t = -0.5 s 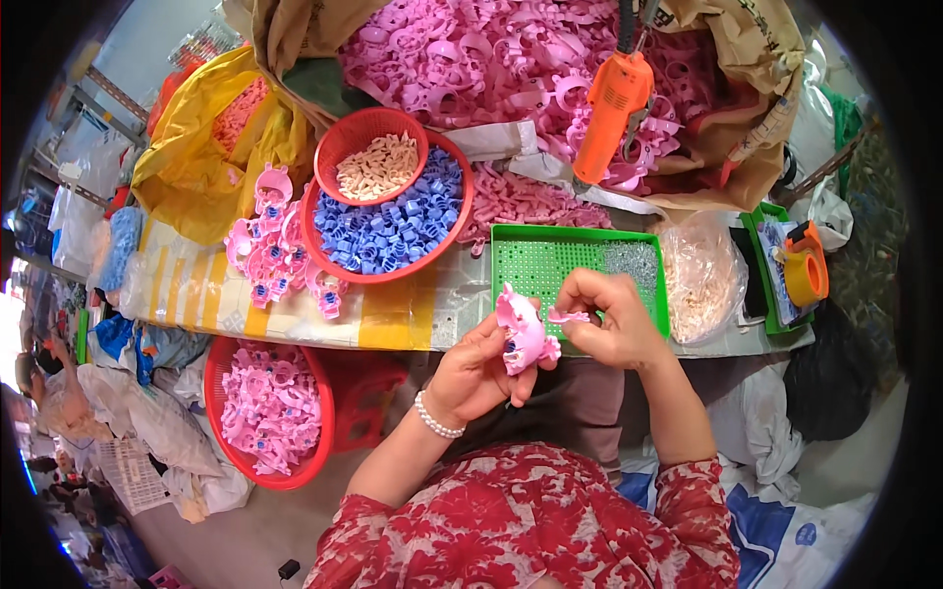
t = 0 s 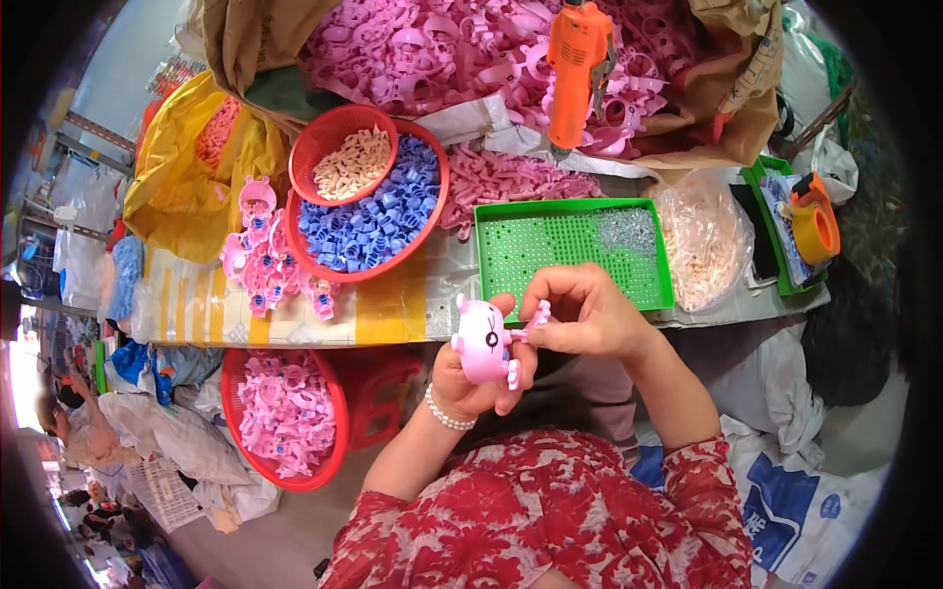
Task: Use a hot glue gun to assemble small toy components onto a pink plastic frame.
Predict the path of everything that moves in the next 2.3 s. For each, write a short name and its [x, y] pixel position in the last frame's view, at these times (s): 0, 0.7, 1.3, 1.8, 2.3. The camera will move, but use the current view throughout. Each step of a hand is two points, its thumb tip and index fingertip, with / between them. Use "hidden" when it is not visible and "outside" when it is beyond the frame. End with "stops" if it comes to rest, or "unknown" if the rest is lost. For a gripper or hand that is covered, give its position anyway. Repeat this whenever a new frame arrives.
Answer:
pink plastic toy body with face: [483, 342] [481, 350] [505, 352] [515, 339] [502, 302]
left hand: [458, 319]/[505, 290] [442, 329]/[506, 294] [472, 347]/[520, 304] [495, 346]/[529, 294] [483, 312]/[499, 280]
right hand: [531, 340]/[527, 325] [533, 354]/[534, 333] [529, 358]/[545, 341] [526, 329]/[543, 324] [545, 325]/[554, 280]

